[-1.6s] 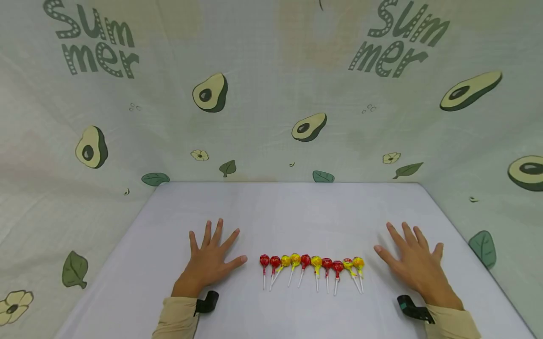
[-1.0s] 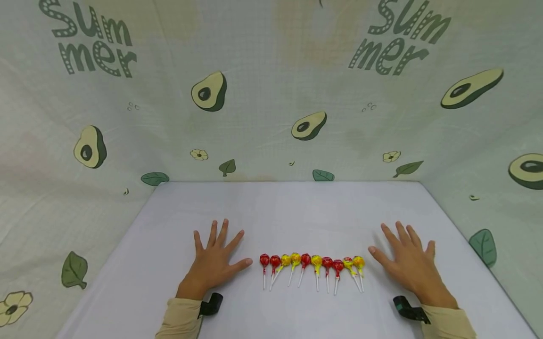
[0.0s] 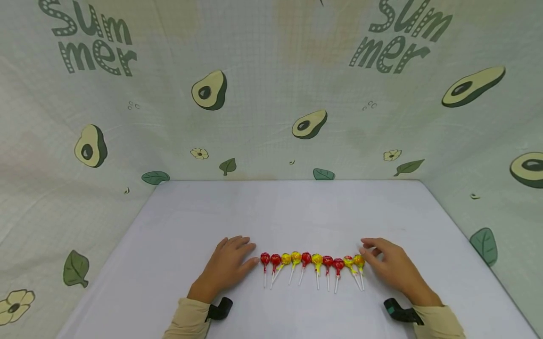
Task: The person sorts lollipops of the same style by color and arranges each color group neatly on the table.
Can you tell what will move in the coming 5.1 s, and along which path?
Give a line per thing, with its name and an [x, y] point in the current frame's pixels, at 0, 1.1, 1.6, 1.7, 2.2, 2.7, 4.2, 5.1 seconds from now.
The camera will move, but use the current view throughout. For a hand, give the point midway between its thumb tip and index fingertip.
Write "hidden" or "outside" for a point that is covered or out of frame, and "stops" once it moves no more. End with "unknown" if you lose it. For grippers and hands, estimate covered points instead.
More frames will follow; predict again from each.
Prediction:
yellow lollipop: [360, 264] [360, 264] [360, 263] [359, 263] [360, 258] [359, 255] [358, 246] [346, 236]
left hand: [257, 257] [267, 260] stops
right hand: [365, 249] [360, 262] [361, 262] [361, 261] [361, 255] [362, 251] [359, 243] [347, 231]

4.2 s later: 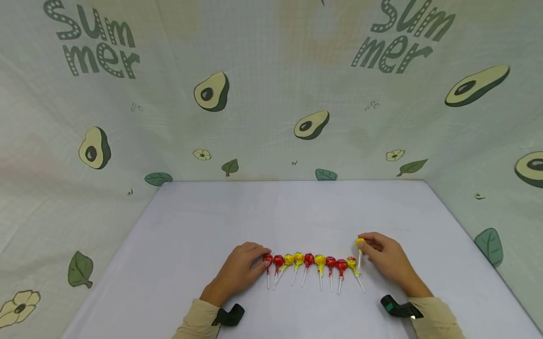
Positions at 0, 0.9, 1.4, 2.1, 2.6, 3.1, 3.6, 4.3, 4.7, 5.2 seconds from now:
yellow lollipop: [361, 247] [349, 236] [341, 230] [335, 224] [330, 220] [324, 219] [318, 218] [311, 215] [308, 214] [305, 212]
right hand: [362, 243] [350, 232] [343, 226] [336, 221] [332, 216] [325, 216] [318, 215] [312, 213] [309, 212] [305, 210]

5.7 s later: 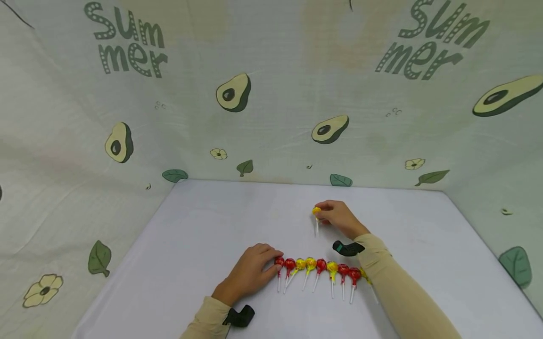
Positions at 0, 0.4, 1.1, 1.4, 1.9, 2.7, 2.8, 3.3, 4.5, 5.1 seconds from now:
right hand: [317, 213] [316, 213] [315, 210] [315, 209] [316, 207] [315, 205] [315, 205] [317, 205] [349, 220] [362, 237]

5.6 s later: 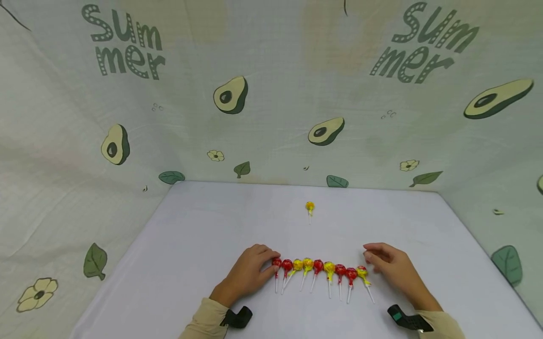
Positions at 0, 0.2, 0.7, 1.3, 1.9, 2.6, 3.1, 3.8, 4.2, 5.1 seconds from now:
red lollipop: [277, 266] [277, 266] [275, 264] [275, 263] [271, 254] [278, 243] [281, 238] [288, 232] [294, 230] [299, 227]
left hand: [282, 266] [281, 266] [279, 264] [278, 262] [274, 253] [282, 241] [284, 236] [291, 230] [297, 228] [303, 223]
right hand: [368, 252] [368, 259] [366, 267] stops

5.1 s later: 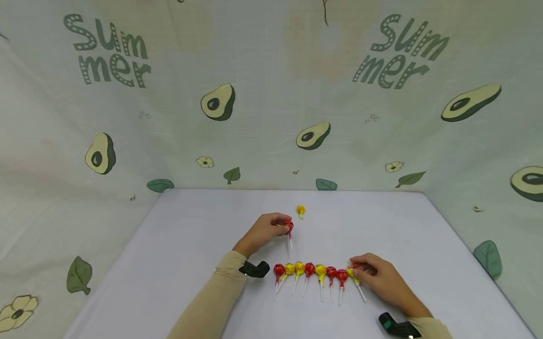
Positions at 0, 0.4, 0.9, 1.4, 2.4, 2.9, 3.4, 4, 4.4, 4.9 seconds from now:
red lollipop: [289, 230] [293, 229] [296, 231] [298, 231] stops
left hand: [293, 226] [296, 226] [299, 229] [302, 229] [302, 230] [302, 230] [302, 230] [297, 228] [294, 234] [289, 246]

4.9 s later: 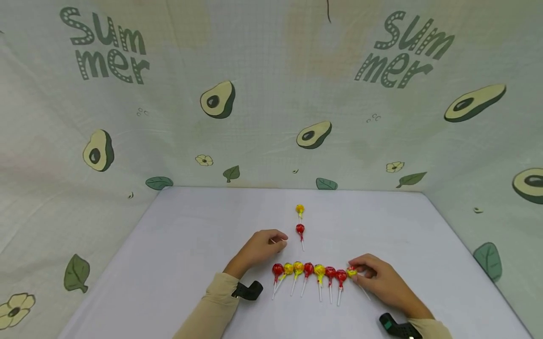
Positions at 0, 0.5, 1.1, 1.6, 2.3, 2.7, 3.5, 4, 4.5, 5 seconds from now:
yellow lollipop with red patch: [353, 274] [352, 274] [352, 274] [353, 273] [354, 271] [354, 271] [358, 264] stops
left hand: [288, 245] [280, 256] [281, 267] [280, 272] stops
right hand: [353, 275] [353, 275] [353, 274] [354, 275] [355, 273] [355, 272] [358, 264] [360, 264] stops

